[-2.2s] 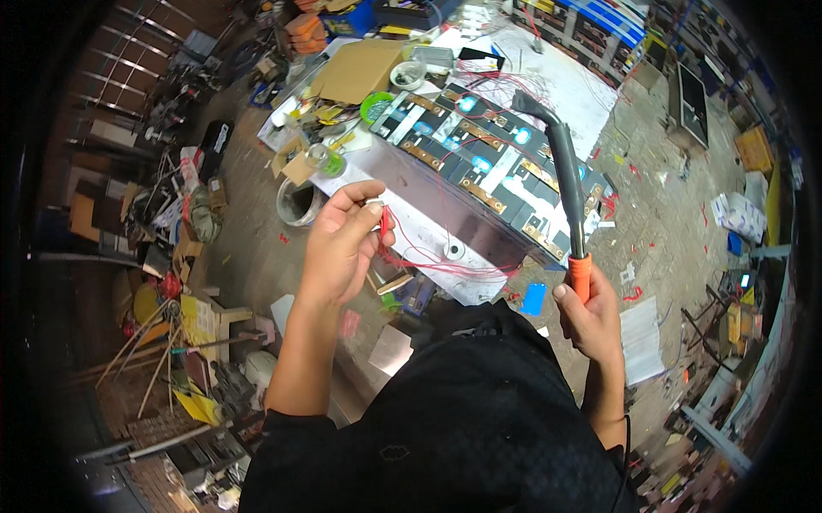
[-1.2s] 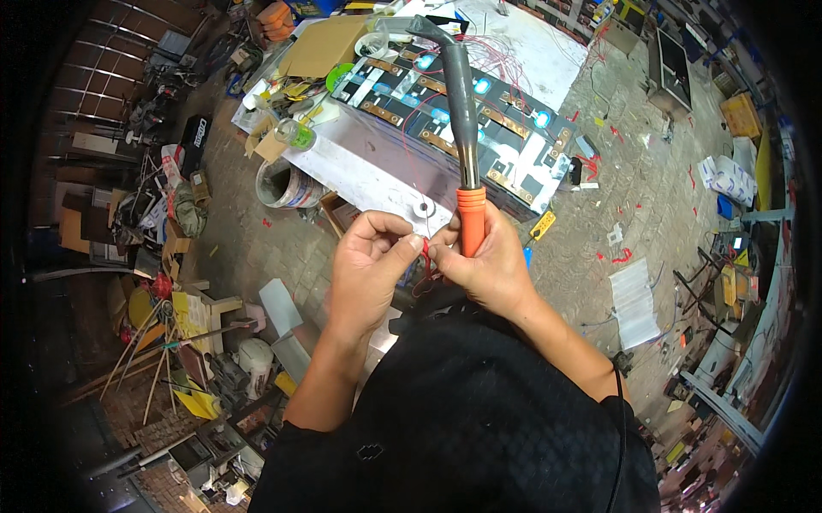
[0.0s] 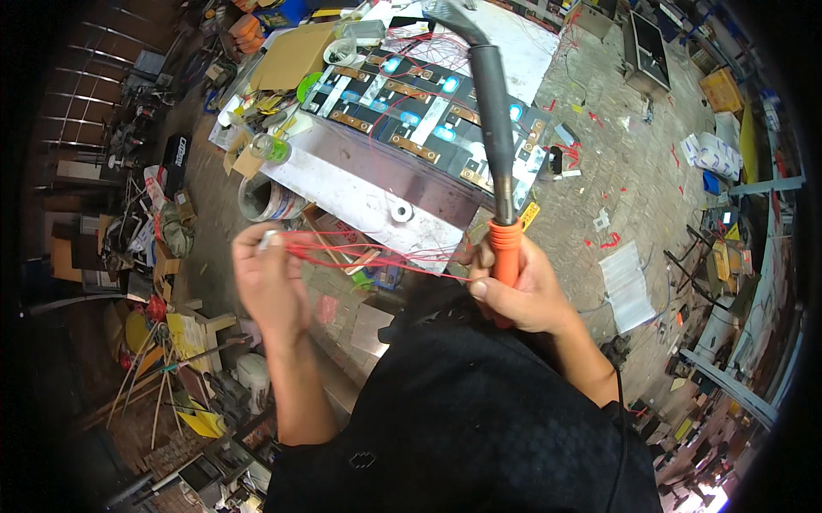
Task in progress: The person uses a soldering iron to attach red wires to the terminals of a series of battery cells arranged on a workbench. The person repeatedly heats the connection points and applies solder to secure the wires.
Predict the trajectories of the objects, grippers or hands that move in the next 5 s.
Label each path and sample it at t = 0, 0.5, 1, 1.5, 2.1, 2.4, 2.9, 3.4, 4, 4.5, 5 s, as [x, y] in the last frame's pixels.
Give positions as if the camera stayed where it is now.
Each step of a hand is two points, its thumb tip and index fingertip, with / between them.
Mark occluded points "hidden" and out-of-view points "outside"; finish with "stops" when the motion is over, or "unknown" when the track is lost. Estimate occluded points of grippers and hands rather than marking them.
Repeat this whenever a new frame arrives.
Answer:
soldering iron with orange handle: [500, 160] [577, 174] [655, 190] [592, 187] [476, 149] [480, 140] [481, 145] [477, 205] [458, 216] stops
red wire harness with white connector: [366, 256] [370, 279] [336, 262] [391, 280] [432, 257] [388, 220] [382, 173] [361, 163] stops
left hand: [277, 237]/[271, 226] [195, 224]/[190, 209] [123, 223]/[122, 214] [300, 205]/[298, 197] [440, 260]/[444, 251] [373, 209]/[368, 207] [401, 210]/[413, 204] [399, 127]/[402, 128] [417, 131]/[417, 127] [414, 137]/[422, 127] [412, 126]/[418, 130]
right hand: [472, 288]/[484, 258] [539, 287]/[549, 264] [608, 279]/[619, 265] [556, 286]/[565, 266] [459, 257]/[463, 228] [444, 235]/[454, 218] [422, 215]/[443, 201] [459, 263]/[468, 274] [450, 268]/[452, 293] [442, 268]/[455, 285] [442, 268]/[456, 284]

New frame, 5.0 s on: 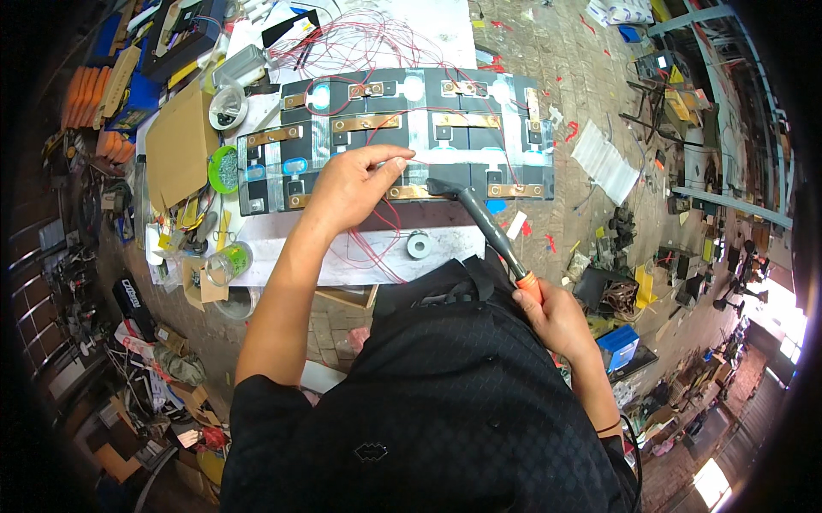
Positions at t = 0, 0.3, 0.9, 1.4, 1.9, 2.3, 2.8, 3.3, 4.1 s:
soldering iron with orange handle: [492, 233] [492, 233] [493, 233] [492, 233] [492, 233] [492, 234] [518, 226] [579, 195] [650, 193]
right hand: [519, 296]/[531, 297] [517, 295]/[530, 297] [518, 294]/[529, 295] [518, 296]/[527, 298] [518, 296]/[524, 298] [517, 297]/[524, 297] [536, 290]/[533, 292] [581, 267]/[572, 280] [623, 248]/[610, 257]

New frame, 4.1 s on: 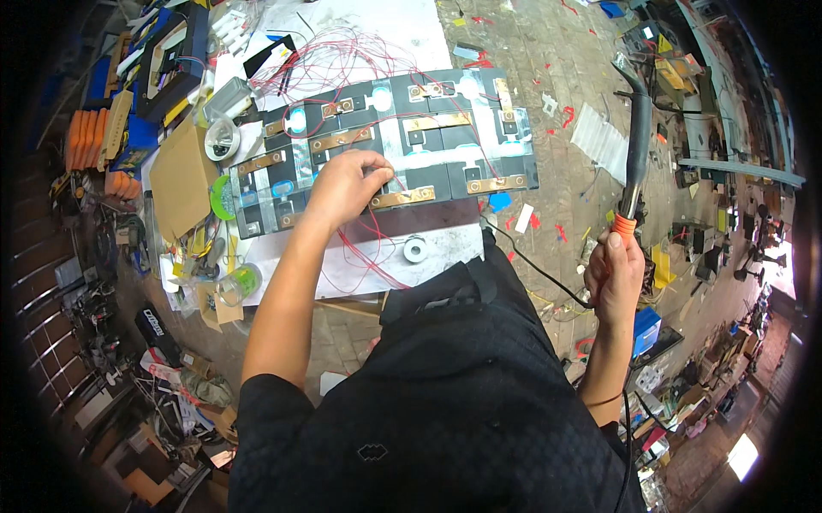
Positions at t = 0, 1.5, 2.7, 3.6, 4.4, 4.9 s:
soldering iron with orange handle: [637, 167] [486, 150] [476, 222] [616, 159] [657, 143] [672, 125]
red wire harness with white connector: [363, 253] [413, 336] [499, 345] [468, 419] [467, 364] [465, 385]
left hand: [388, 175]/[384, 172] [380, 320]/[372, 309] [490, 336]/[475, 333] [349, 452]/[331, 451] [375, 378]/[347, 369] [228, 421]/[212, 416]
right hand: [614, 230]/[603, 240] [508, 294]/[501, 250] [502, 333]/[493, 293] [600, 288]/[598, 247] [628, 265]/[632, 225] [645, 255]/[647, 219]

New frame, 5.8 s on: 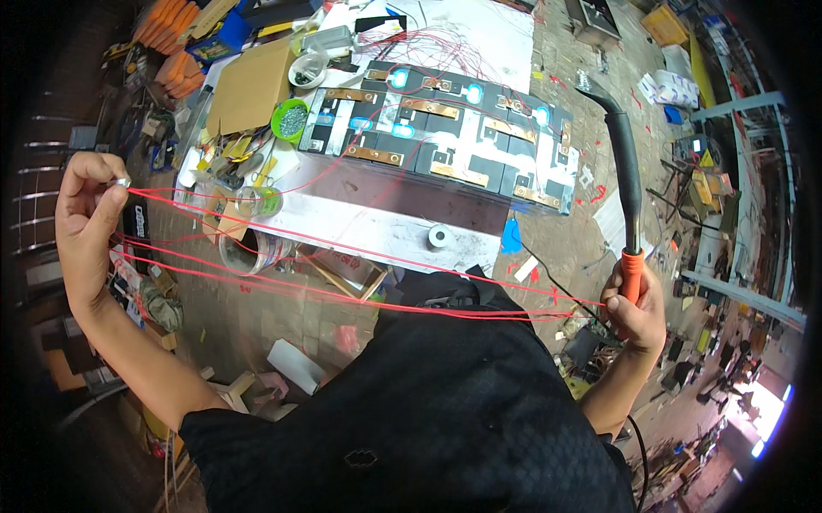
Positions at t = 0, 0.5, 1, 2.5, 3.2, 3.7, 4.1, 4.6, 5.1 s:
soldering iron with orange handle: [629, 195] [658, 193] [657, 176] [609, 175] [592, 167] [560, 123] [494, 126] [531, 127] [528, 138]
red wire harness with white connector: [353, 276] [344, 234] [380, 221] [494, 209] [288, 92] [319, 179] [377, 202] [403, 206] [385, 208]
left hand: [120, 191]/[108, 183] [106, 165]/[111, 151] [74, 175]/[70, 154] [158, 38]/[161, 28] [160, 15]/[162, 9] [257, 176]/[256, 160] [367, 173]/[347, 167] [401, 192]/[388, 188] [450, 223]/[447, 214]
right hand: [611, 301]/[616, 276] [620, 296]/[631, 276] [636, 267]/[640, 252] [584, 257]/[584, 218] [557, 276]/[566, 250] [516, 234]/[529, 213] [472, 241]/[479, 212] [494, 239]/[507, 218] [491, 246]/[500, 218]

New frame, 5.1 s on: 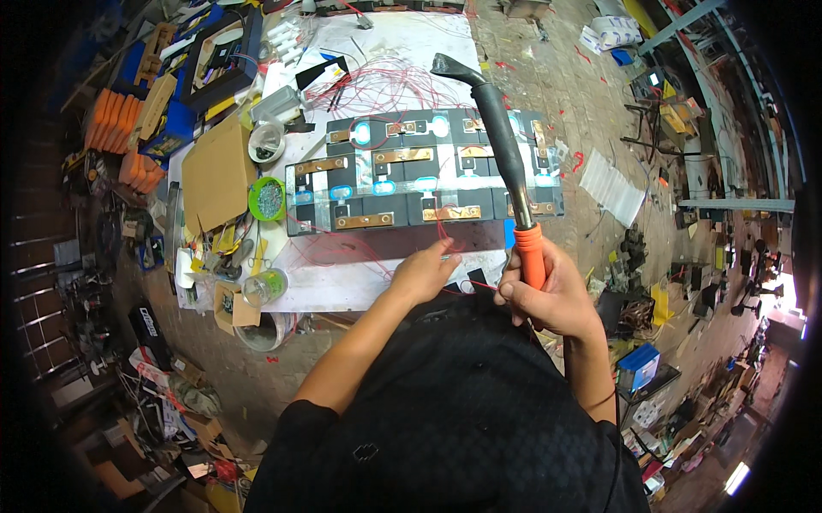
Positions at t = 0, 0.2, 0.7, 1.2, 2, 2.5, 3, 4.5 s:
soldering iron with orange handle: [511, 169] [501, 172] [463, 176] [434, 182] [466, 177] [459, 195] stops
red wire harness with white connector: [392, 269] [366, 263] [363, 260] [350, 264] [364, 255] stops
left hand: [455, 257]/[448, 247] [422, 269]/[407, 248] [422, 278]/[423, 271] [436, 289]/[438, 272] [366, 191]/[361, 190] [382, 161]/[378, 160] [385, 161]/[386, 159] [393, 153]/[392, 150]
right hand: [506, 287]/[506, 255] [497, 283]/[497, 252] [470, 281]/[473, 253] [447, 283]/[451, 259] [484, 251]/[489, 250] [489, 243]/[498, 264] [492, 238]/[503, 266] [495, 240]/[508, 265]

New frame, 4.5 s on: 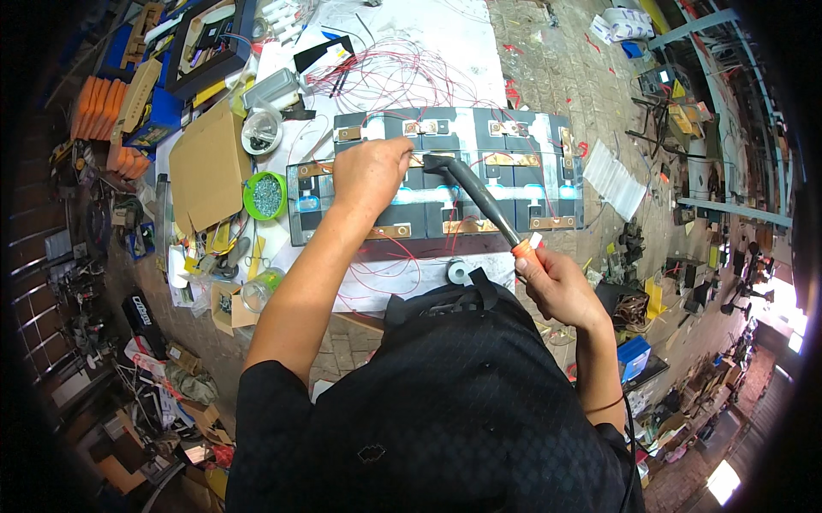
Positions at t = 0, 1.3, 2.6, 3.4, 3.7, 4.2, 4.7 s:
soldering iron with orange handle: [487, 205] [484, 206] [481, 207] [482, 207] [482, 207] [497, 204] [522, 195]
right hand: [519, 260]/[528, 284] [519, 261]/[525, 285] [509, 267]/[514, 280] [509, 266]/[514, 284] [510, 267]/[514, 282] [524, 266]/[525, 282] [542, 259]/[537, 275]

